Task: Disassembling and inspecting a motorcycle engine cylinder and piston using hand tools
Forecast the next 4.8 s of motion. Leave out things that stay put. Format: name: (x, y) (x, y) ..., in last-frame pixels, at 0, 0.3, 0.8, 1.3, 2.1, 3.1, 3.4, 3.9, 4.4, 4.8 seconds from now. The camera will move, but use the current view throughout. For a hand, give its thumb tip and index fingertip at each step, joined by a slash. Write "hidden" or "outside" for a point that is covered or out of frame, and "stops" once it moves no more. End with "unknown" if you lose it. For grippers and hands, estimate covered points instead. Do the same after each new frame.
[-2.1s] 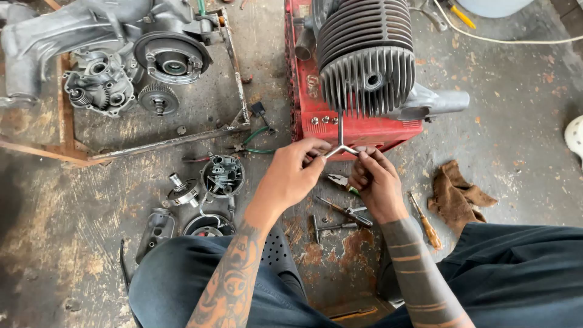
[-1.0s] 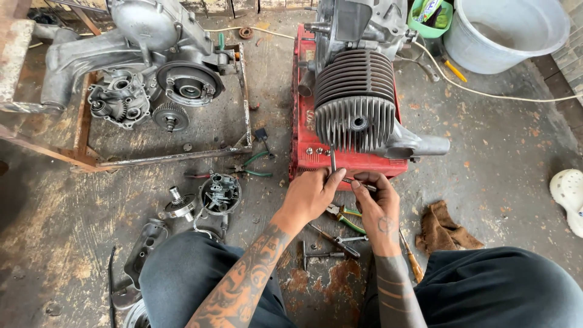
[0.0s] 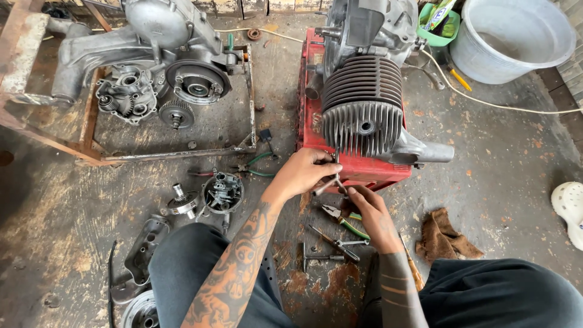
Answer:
left hand: (338, 170)/(336, 170) (342, 169)/(336, 163) (336, 167)/(337, 168) (337, 163)/(341, 170) (336, 159)/(342, 158) (339, 161)/(344, 164) (340, 161)/(344, 160) stops
right hand: (337, 186)/(343, 184) (371, 191)/(365, 190) (312, 224)/(301, 201) (346, 220)/(349, 206) (291, 243)/(305, 196) (315, 239)/(339, 213) (312, 236)/(326, 223) (294, 233)/(316, 198) (350, 232)/(367, 213) (340, 226)/(369, 183)

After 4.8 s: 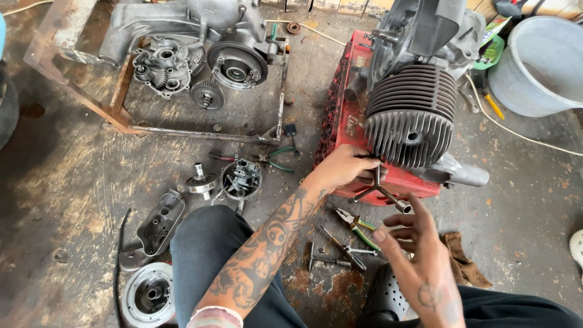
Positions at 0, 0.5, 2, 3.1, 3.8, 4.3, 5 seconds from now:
right hand: (377, 232)/(408, 195) (326, 232)/(341, 190) (324, 229)/(337, 192) (376, 239)/(383, 188) (371, 238)/(386, 209) (388, 233)/(430, 193) (344, 244)/(375, 189)

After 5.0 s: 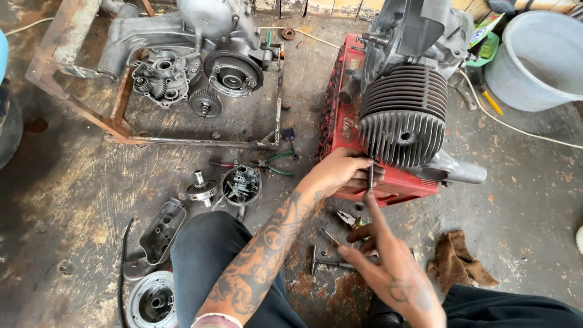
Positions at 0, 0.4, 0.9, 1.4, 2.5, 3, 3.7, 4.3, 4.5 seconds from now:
Y-shaped socket wrench: (371, 187) (363, 187) (379, 186) (367, 191) (363, 204) (371, 220) (390, 226) (396, 224) (401, 227)
left hand: (368, 162)/(376, 167) (371, 167)/(377, 171) (370, 165)/(375, 168) (367, 167)/(375, 170) (360, 199)/(365, 184) (387, 232)/(390, 210) (397, 236)/(404, 223) (396, 234)/(404, 223) (392, 227)/(401, 216)
right hand: (340, 249)/(370, 192) (336, 233)/(350, 201) (352, 238)/(397, 189) (337, 240)/(348, 204) (363, 208)/(352, 196) (368, 223)/(353, 205) (384, 227)/(370, 214) (391, 225)/(376, 214) (395, 227)/(380, 222)

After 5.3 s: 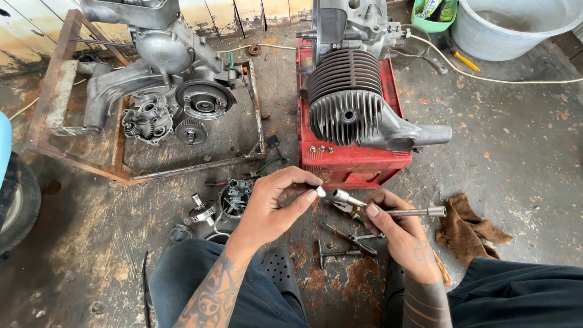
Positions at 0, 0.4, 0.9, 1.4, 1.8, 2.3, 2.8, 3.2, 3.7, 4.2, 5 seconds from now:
Y-shaped socket wrench: (378, 210) (392, 214) (395, 218) (390, 213) (386, 214) (378, 213) (401, 204) (420, 200) (432, 200) (418, 194) (424, 187)
small silver cap nut: (321, 191) (325, 200) (338, 212) (343, 209) (339, 200) (331, 191) (304, 172) hidden hidden hidden hidden
left hand: (312, 196)/(319, 184) (320, 204)/(325, 193) (331, 218)/(334, 205) (333, 218)/(337, 204) (333, 209)/(339, 196) (323, 198)/(332, 188) (302, 178)/(306, 165) (303, 160)/(310, 155) (326, 162)/(332, 156) (334, 154)/(342, 142) (325, 150)/(328, 149)
right hand: (370, 208)/(365, 213) (392, 211)/(379, 216) (398, 226)/(382, 227) (376, 217)/(375, 214) (370, 215)/(370, 215) (358, 213)/(360, 211) (379, 196)/(377, 200) (399, 190)/(397, 199) (412, 189)/(410, 199) (402, 189)/(399, 192) (406, 182)/(407, 187)

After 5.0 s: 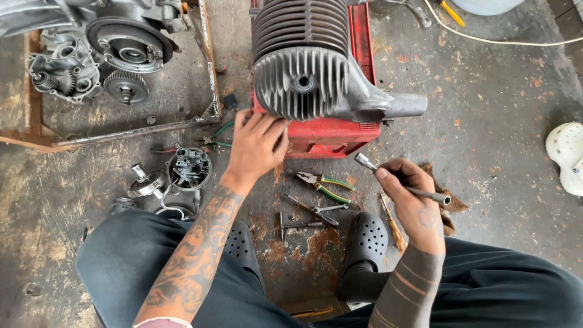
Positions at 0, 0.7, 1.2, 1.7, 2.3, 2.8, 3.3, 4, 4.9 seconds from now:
Y-shaped socket wrench: (397, 182) (371, 186) (365, 191) (366, 196) (369, 200) (368, 201) (368, 207) stops
finned aluminium cylinder head: (302, 84) (302, 84) (302, 84) (302, 84) (302, 84) (302, 84) (302, 84) (308, 88) (316, 80)
left hand: (287, 125)/(291, 123) (258, 119)/(267, 115) (249, 112)/(256, 105) (250, 107)/(252, 100) (250, 107)/(254, 100) (250, 109)/(254, 102) (248, 87)/(249, 76) (252, 62)/(268, 66) (276, 55)/(283, 67)
right hand: (379, 171)/(378, 176) (364, 187)/(365, 182) (362, 195)/(360, 189) (366, 203)/(357, 197) (369, 204)/(362, 201) (369, 202)/(367, 199) (383, 180)/(388, 170) (407, 91)/(408, 75) (359, 51)/(343, 67)

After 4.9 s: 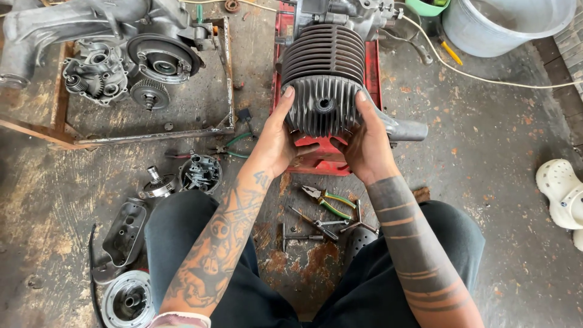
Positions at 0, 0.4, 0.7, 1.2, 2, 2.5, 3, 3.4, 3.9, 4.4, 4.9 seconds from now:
finned aluminium cylinder head: (323, 105) (327, 108) (327, 108) (326, 108) (326, 110) (327, 112) (330, 115) (333, 125) (314, 169) (305, 211) (310, 213)
left hand: (294, 82)/(295, 91) (297, 81)/(311, 93) (298, 81)/(311, 96) (299, 81)/(311, 99) (293, 87)/(307, 95) (289, 97)/(309, 94) (292, 99)/(313, 95) (300, 102)/(313, 107) (270, 133)/(298, 138) (283, 192)/(294, 197) (293, 199)/(297, 190)
right hand: (362, 85)/(347, 96) (363, 80)/(349, 87) (360, 81)/(346, 91) (358, 85)/(346, 94) (358, 86)/(337, 96) (360, 97)/(337, 96) (362, 99)/(336, 97) (363, 102)/(342, 106) (326, 165)/(336, 131) (324, 187)/(323, 187) (307, 214)/(317, 181)

